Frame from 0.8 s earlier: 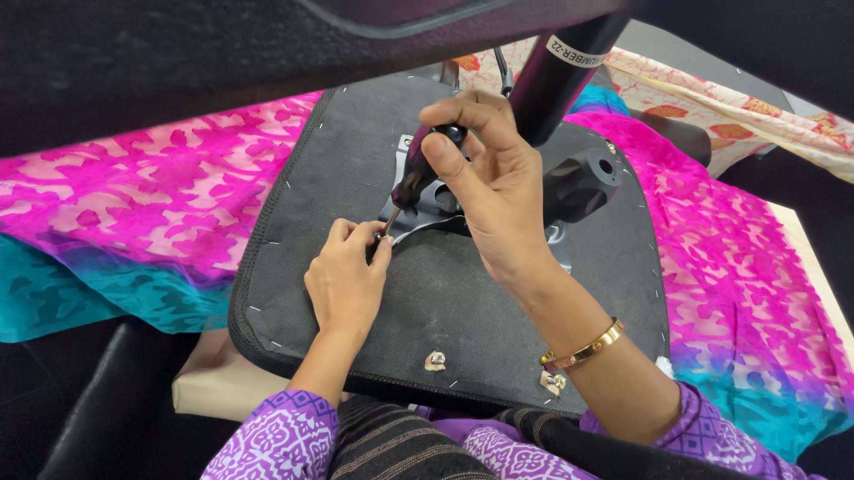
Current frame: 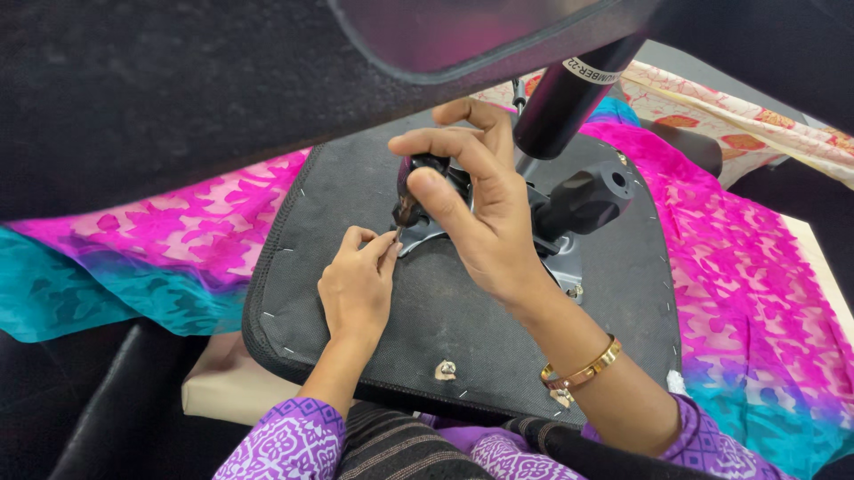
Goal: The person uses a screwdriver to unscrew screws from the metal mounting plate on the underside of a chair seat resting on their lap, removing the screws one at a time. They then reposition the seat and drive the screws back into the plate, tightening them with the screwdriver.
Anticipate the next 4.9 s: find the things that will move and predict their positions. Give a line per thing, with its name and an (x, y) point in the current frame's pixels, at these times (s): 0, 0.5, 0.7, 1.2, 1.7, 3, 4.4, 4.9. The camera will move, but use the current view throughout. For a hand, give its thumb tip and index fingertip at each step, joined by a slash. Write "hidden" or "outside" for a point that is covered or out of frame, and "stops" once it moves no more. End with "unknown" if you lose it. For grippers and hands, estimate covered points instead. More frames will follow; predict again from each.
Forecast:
black-handled screwdriver: (415, 191) (433, 176) (432, 177) (430, 180) (437, 187) (438, 172) (448, 173) (434, 187)
left hand: (397, 245)/(392, 239) (398, 245)/(396, 239) (400, 244)/(395, 239) (402, 245)/(396, 238) (402, 244)/(396, 237) (445, 201)/(435, 140) (437, 212)/(426, 164) (438, 218)/(406, 196)
right hand: (416, 182)/(402, 151) (467, 144)/(445, 127) (462, 147)/(434, 129) (448, 161)/(433, 130) (436, 180)/(449, 150) (462, 169)/(450, 124) (465, 153)/(459, 117) (438, 182)/(439, 147)

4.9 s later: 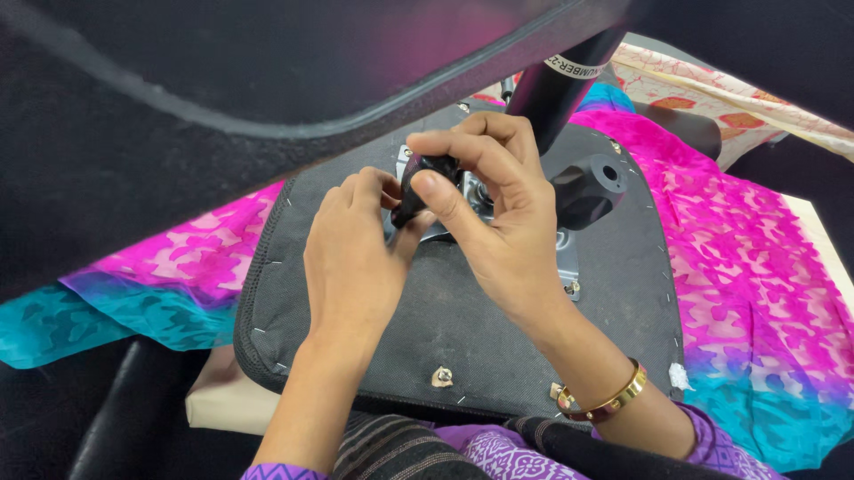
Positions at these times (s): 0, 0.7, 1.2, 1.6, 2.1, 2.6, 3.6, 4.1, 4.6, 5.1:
black-handled screwdriver: (419, 188) (428, 176) (430, 173) (432, 179) (425, 179) (420, 178) (422, 183) (415, 189) (410, 200) (421, 184)
left hand: (426, 219)/(392, 197) (432, 215)/(404, 184) (417, 214)/(401, 173) (424, 215)/(407, 171) (415, 218)/(402, 192) (423, 224)/(406, 190) (419, 224)/(393, 206) (419, 228)/(397, 197) (423, 232)/(390, 194) (410, 236)/(385, 203)
right hand: (421, 184)/(420, 147) (424, 194)/(446, 171) (443, 178)/(444, 129) (446, 169)/(445, 133) (448, 176)/(429, 145) (437, 176)/(424, 140) (426, 191)/(426, 147) (423, 181)/(415, 158) (408, 212)/(411, 193) (433, 189)/(422, 149)

